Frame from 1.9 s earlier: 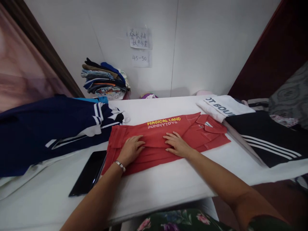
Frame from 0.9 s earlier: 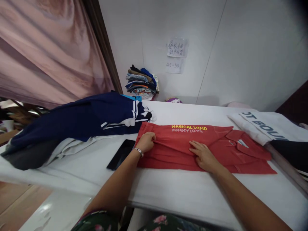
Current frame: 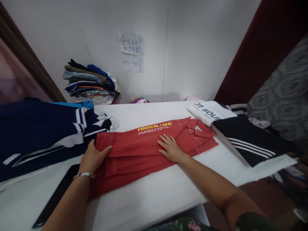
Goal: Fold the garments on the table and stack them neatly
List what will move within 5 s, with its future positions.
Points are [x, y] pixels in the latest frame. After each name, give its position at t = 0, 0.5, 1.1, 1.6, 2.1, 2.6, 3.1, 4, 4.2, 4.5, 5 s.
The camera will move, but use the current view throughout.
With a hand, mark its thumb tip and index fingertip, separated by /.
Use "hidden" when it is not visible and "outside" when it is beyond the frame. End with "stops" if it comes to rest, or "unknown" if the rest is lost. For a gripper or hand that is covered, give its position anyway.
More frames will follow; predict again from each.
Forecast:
red polo shirt with lettering: [154, 149] [152, 148] [151, 149] [153, 148] [151, 149] [149, 149] stops
left hand: [111, 144]/[95, 140] [114, 143]/[100, 136] [115, 143]/[101, 136] [109, 144]/[91, 139] unknown
right hand: [159, 151]/[156, 142] [163, 142]/[163, 133] [158, 134]/[161, 127] [158, 136]/[160, 131] [146, 141]/[148, 134] [149, 142]/[149, 136] [148, 142]/[149, 137] [192, 137]/[193, 133] [191, 134]/[191, 131] [182, 126]/[182, 122] [178, 124]/[180, 121]

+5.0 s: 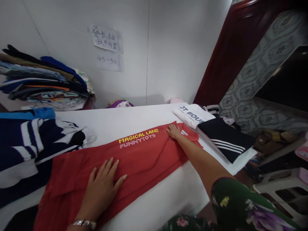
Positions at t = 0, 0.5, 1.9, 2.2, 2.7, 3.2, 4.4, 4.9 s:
right hand: [166, 129]/[168, 126] [170, 128]/[172, 124] [170, 127]/[173, 124] [170, 127]/[173, 125] [163, 132]/[164, 129] [152, 144]/[150, 139] stops

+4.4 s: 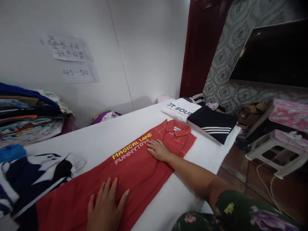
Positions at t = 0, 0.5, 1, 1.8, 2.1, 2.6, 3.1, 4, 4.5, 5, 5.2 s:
red polo shirt with lettering: [135, 170] [135, 170] [135, 170] [135, 170] [135, 170] [135, 170] [135, 170] [148, 169] [148, 168] [139, 173] [139, 171]
left hand: [123, 193]/[116, 179] [123, 193]/[116, 179] [123, 192]/[116, 179] [123, 193]/[116, 180] [125, 192]/[118, 179] [124, 191]/[117, 179] [127, 191]/[119, 179] [70, 211]/[43, 222] [68, 206]/[46, 215] [66, 205]/[48, 209] [68, 202]/[48, 207]
right hand: [148, 149]/[145, 145] [148, 149]/[145, 145] [148, 149]/[145, 145] [148, 149]/[145, 146] [149, 150]/[146, 146] [148, 149]/[145, 146] [149, 149]/[146, 145] [140, 163]/[138, 158] [140, 164]/[137, 159] [138, 166]/[135, 161] [141, 165]/[136, 160]

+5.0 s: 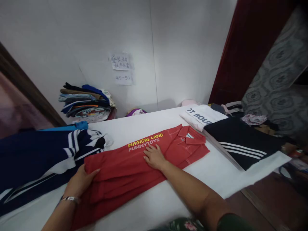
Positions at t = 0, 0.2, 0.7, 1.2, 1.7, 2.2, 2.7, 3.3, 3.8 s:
red polo shirt with lettering: [145, 164] [145, 162] [144, 161] [145, 159] [146, 157] [147, 154] [151, 158] [151, 158] [153, 164]
left hand: [97, 164]/[89, 163] [98, 163]/[90, 161] [119, 169]/[124, 163] [118, 172]/[124, 165] [119, 170]/[123, 164] [119, 171]/[124, 164] [124, 165]/[123, 159] [123, 166]/[118, 159] [96, 170]/[87, 172]
right hand: [143, 157]/[143, 153] [146, 157]/[144, 152] [171, 131]/[174, 125] [181, 124]/[181, 124] [184, 126]/[186, 126] [185, 125]/[185, 125] [175, 128]/[177, 125] [156, 148]/[156, 143] [157, 149]/[156, 143]

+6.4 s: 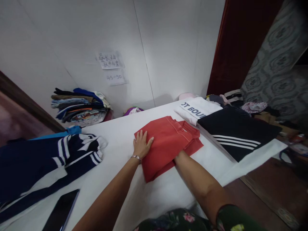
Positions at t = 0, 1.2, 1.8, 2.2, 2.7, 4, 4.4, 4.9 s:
red polo shirt with lettering: [166, 145] [173, 144] [170, 145] [169, 145] [170, 145] [170, 148] [170, 147] [170, 144]

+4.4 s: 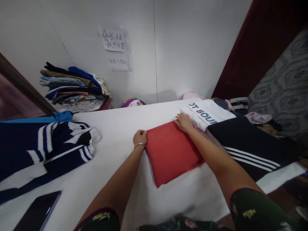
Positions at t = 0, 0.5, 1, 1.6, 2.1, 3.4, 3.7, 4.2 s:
red polo shirt with lettering: [172, 151] [172, 147] [170, 147] [173, 147] [160, 159] [158, 158] [159, 156] [159, 161]
left hand: [145, 131]/[144, 132] [146, 131]/[145, 131] [149, 136]/[140, 133] [156, 143]/[152, 140] [139, 155]/[129, 145] [150, 157]/[144, 145] [150, 156]/[145, 146] [137, 146]/[131, 142]
right hand: [175, 122]/[175, 119] [188, 132]/[187, 128] [201, 142]/[202, 137] [199, 144]/[201, 138] [189, 159]/[189, 148] [177, 144]/[177, 137] [193, 151]/[195, 143] [192, 156]/[202, 145]

